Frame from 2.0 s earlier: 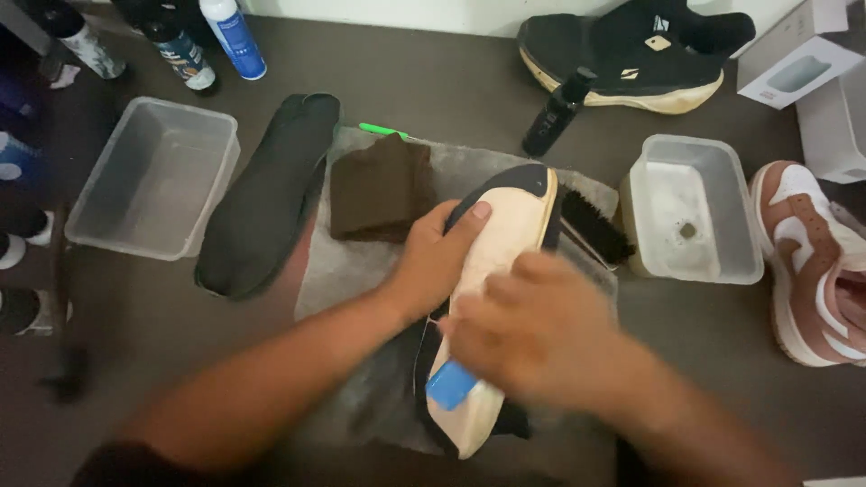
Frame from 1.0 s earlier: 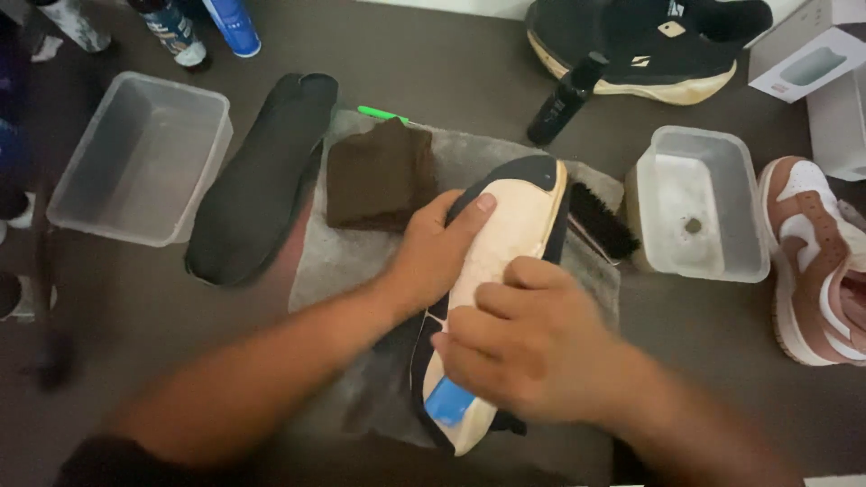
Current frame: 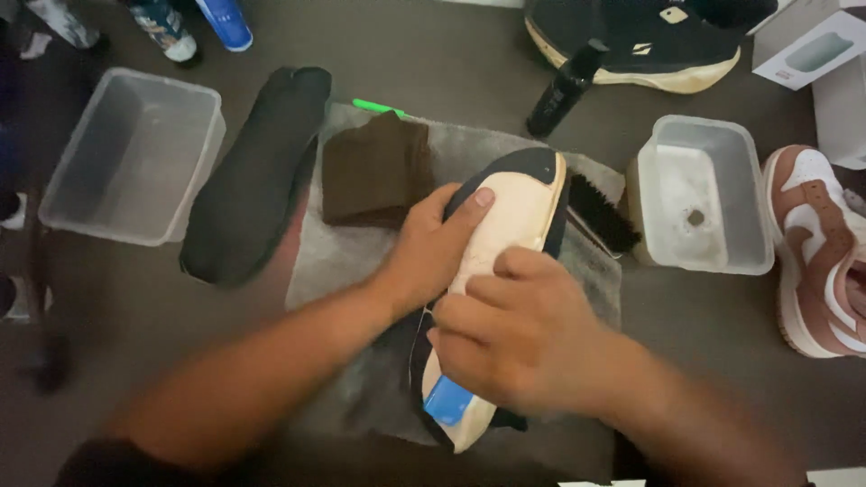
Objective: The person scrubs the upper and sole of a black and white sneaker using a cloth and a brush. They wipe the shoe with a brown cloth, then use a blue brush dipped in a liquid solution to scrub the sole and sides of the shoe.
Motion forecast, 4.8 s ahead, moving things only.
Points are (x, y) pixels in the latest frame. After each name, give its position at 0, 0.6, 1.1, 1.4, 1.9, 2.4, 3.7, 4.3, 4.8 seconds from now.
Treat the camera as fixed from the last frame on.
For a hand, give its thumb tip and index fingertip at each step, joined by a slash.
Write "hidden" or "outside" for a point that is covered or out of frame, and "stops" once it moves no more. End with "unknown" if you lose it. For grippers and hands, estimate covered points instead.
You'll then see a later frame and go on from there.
black sneaker with white sole: (490, 271) (476, 292) (480, 285) (482, 286) (479, 293) (485, 291) stops
blue scrub brush: (452, 396) (491, 340) (467, 432) (460, 448) (497, 321) (450, 479) (496, 403) (515, 395) (479, 470)
left hand: (484, 189)/(490, 209) (481, 185)/(458, 180) (483, 188)/(493, 203) (484, 190)/(490, 208) (481, 189)/(489, 209) (482, 191)/(490, 206) (479, 189)/(479, 217) stops
right hand: (454, 308)/(476, 329) (485, 284)/(520, 304) (458, 363)/(485, 370) (444, 382)/(476, 384) (498, 274)/(528, 299) (437, 417)/(476, 413) (504, 350)/(520, 350) (527, 331)/(528, 341) (379, 448)/(394, 452)

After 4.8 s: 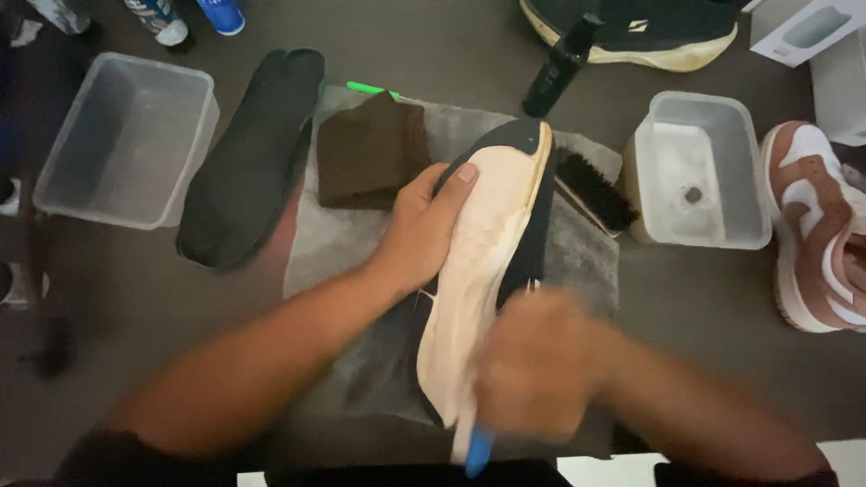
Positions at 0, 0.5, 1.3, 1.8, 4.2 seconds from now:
blue scrub brush: (476, 444) (501, 382) (492, 381) (476, 445) (477, 440)
right hand: (377, 425)/(392, 429) (525, 290)/(554, 318) (502, 334)/(519, 333) (479, 393)/(495, 386) (484, 397)/(501, 389)

